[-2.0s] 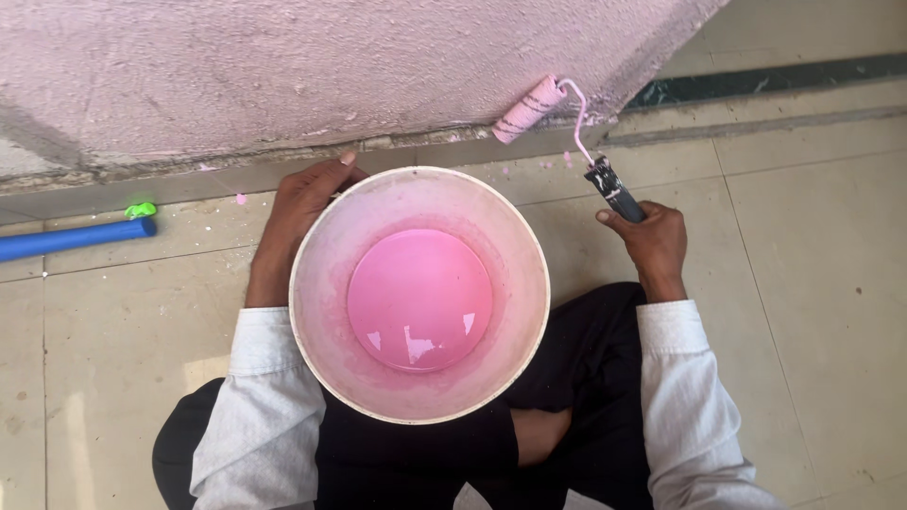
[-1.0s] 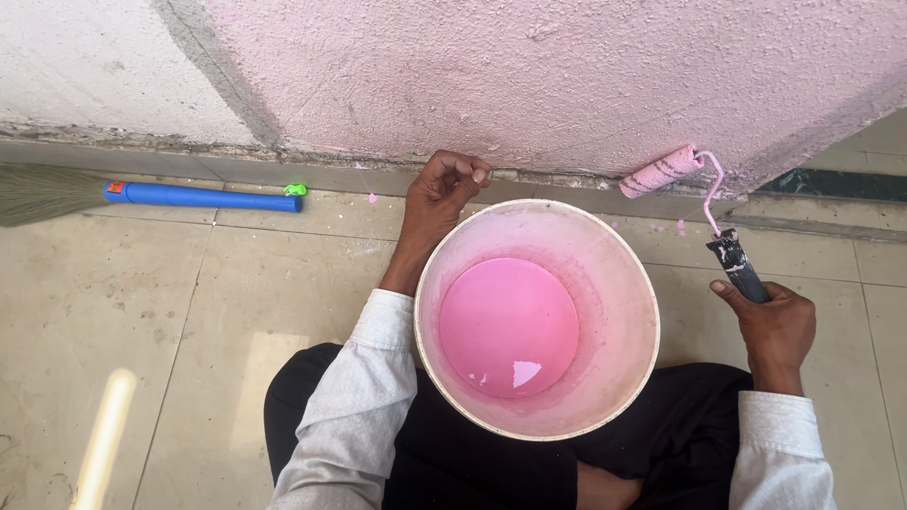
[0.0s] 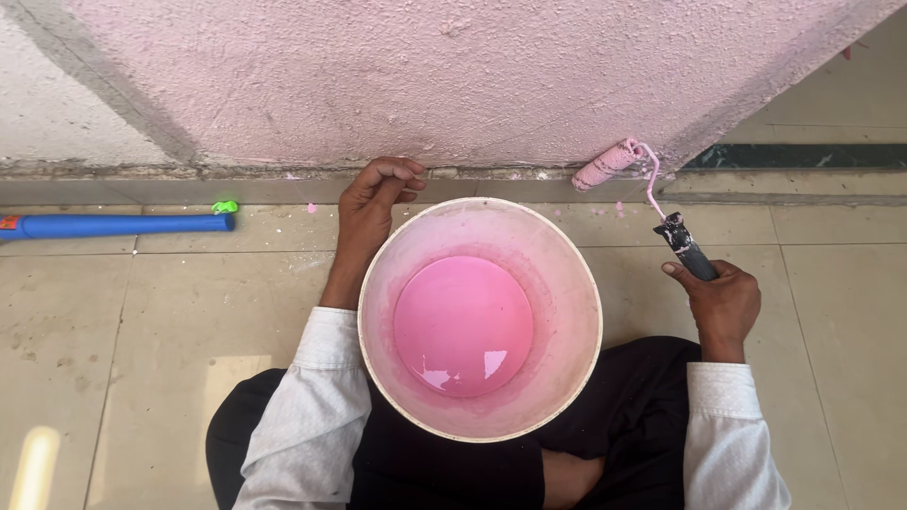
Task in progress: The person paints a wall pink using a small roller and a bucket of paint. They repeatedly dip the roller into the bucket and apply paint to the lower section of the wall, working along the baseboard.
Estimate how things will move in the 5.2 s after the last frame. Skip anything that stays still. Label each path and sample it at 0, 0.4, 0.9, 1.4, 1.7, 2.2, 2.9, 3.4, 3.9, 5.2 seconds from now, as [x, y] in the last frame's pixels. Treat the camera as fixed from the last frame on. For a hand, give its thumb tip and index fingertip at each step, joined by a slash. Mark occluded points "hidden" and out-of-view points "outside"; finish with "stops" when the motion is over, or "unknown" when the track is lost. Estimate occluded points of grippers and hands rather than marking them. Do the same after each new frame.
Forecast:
small paint roller with black handle: [660, 213] [628, 211] [631, 229] [660, 220] [643, 228] [665, 228] [680, 223] [706, 213] [738, 233] [732, 230]
right hand: [663, 266]/[691, 282] [627, 270]/[647, 294] [639, 280]/[627, 302] [653, 276]/[638, 294] [647, 279]/[633, 300] [661, 279]/[646, 301] [683, 275]/[664, 296] [710, 269]/[689, 287] [737, 279]/[717, 301] [729, 276]/[715, 299]

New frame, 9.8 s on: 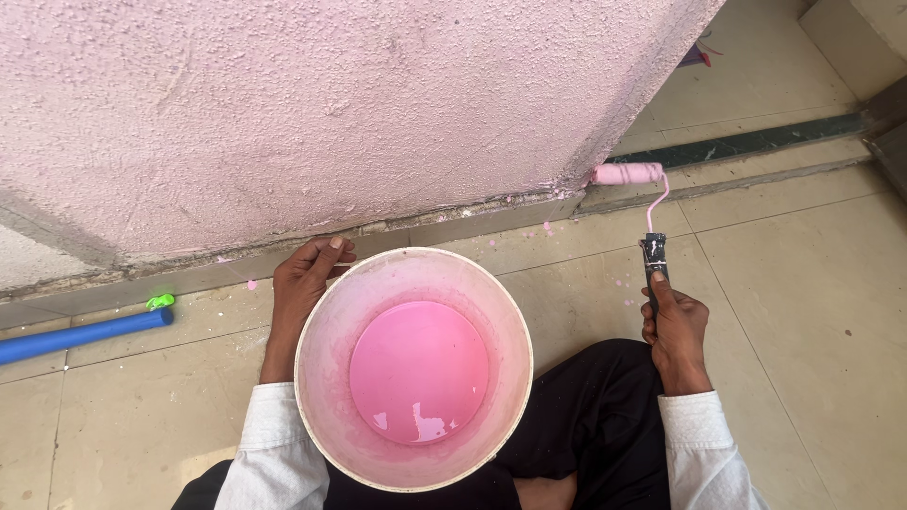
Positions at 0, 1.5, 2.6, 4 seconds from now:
small paint roller with black handle: [651, 227] [653, 223] [685, 177] [661, 186]
right hand: [655, 271]/[644, 294] [654, 271]/[642, 292] [666, 238]/[643, 254] [651, 238]/[629, 256]

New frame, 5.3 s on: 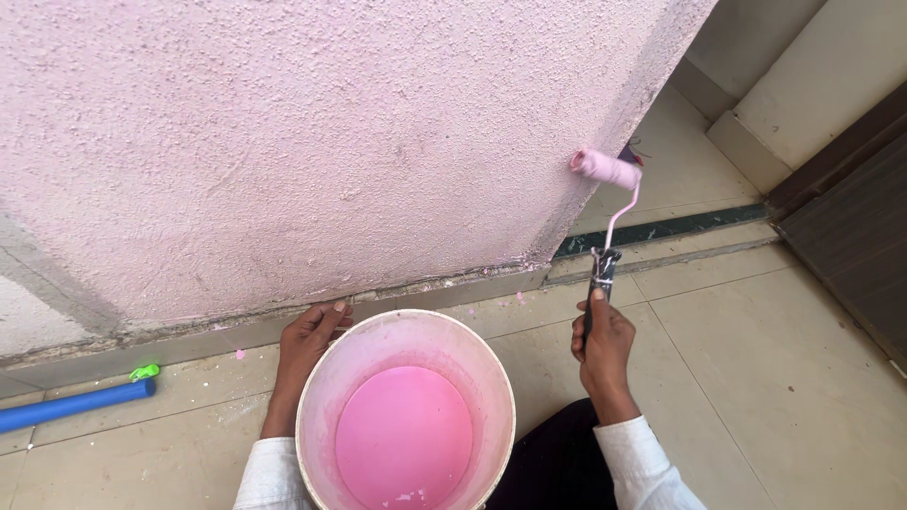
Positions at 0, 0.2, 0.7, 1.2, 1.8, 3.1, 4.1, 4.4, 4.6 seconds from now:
small paint roller with black handle: [608, 241] [630, 216] [648, 175] [720, 81] [574, 244] [577, 296] [569, 299] [567, 292] [543, 312]
white bucket of pink paint: [405, 421] [405, 420] [409, 415] [411, 413] [425, 409] [409, 422] stops
left hand: [340, 307]/[348, 310] [340, 305]/[349, 311] [343, 304]/[351, 309] [345, 302]/[354, 307] [337, 298]/[332, 289] outside/[564, 492] [394, 394]/[354, 402] [370, 322]/[336, 306] [359, 325]/[324, 311]
right hand: [602, 288]/[584, 306] [616, 266]/[598, 285] [638, 231]/[611, 252] [700, 148]/[662, 179] [576, 297]/[563, 316] [574, 342]/[562, 362] [575, 342]/[567, 363] [571, 338]/[564, 361] [558, 350]/[559, 374]

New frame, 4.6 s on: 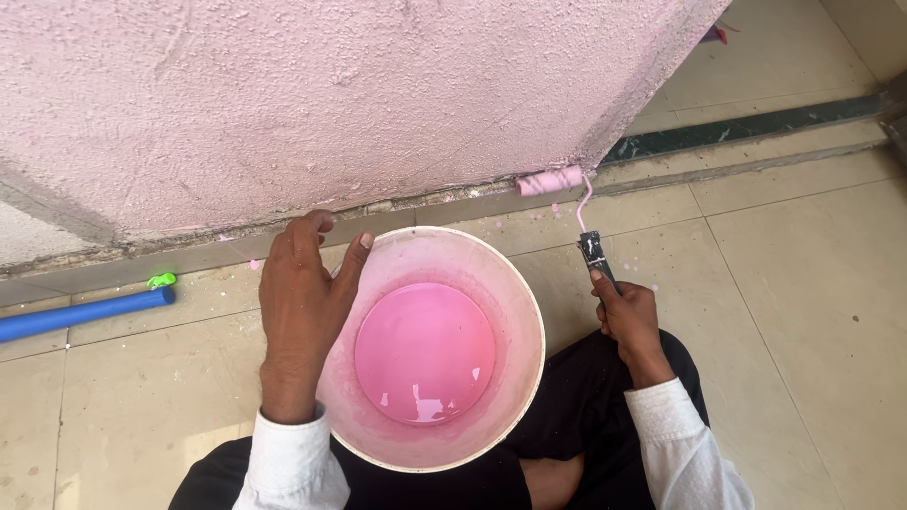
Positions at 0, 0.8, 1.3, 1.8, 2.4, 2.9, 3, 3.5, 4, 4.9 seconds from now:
small paint roller with black handle: [582, 227] [596, 217] [520, 211] [677, 220] [394, 325] [417, 392] [397, 393] [427, 342] [393, 360] [402, 366]
left hand: [368, 240]/[327, 223] [382, 252]/[348, 235] [388, 253]/[356, 238] [350, 222]/[370, 228] [355, 215]/[391, 215] [369, 210]/[398, 221] [370, 212]/[398, 224] [369, 214]/[400, 227] stops
right hand: [597, 269]/[594, 295] [609, 270]/[614, 287] [550, 263]/[568, 253] [699, 301]/[720, 285] [460, 322]/[437, 310] [477, 384]/[438, 377] [458, 375]/[424, 371] [484, 341]/[460, 331] [447, 356]/[421, 339] [447, 363]/[429, 345]

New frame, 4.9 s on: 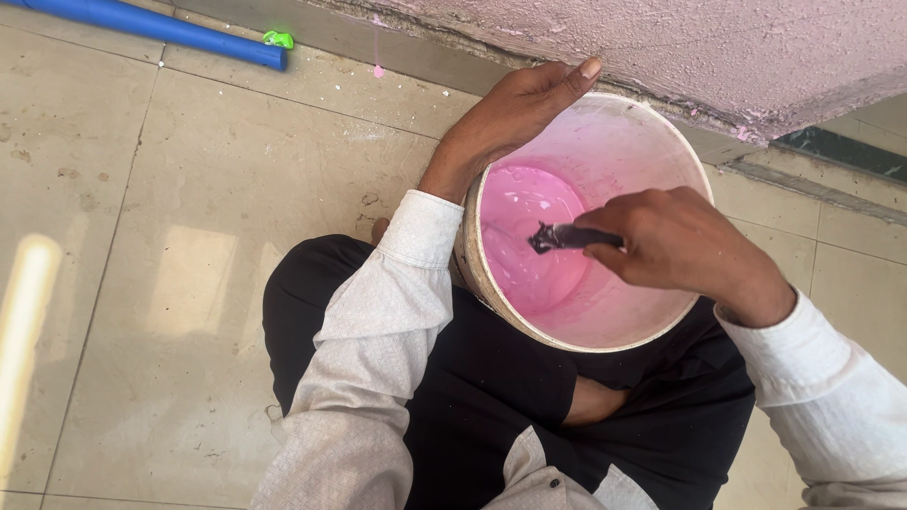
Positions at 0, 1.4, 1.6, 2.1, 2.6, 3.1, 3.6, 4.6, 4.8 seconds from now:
small paint roller with black handle: [539, 239] [574, 209] [595, 229] [536, 247] [587, 232] [538, 247] [585, 206] [591, 205] [591, 254]
left hand: [593, 69]/[581, 107] [594, 70]/[586, 93] [594, 69]/[584, 100] [597, 69]/[584, 94] [599, 68]/[581, 109] [600, 68]/[584, 108] [590, 73]/[574, 90] [590, 71]/[576, 87] [590, 68]/[575, 81]
right hand: [591, 256]/[576, 232] [632, 256]/[631, 225] [653, 277]/[643, 244] [632, 269]/[587, 250] [658, 263]/[626, 240] [609, 270]/[588, 242] [645, 242]/[628, 221] [651, 243]/[636, 214] [649, 282]/[624, 252]

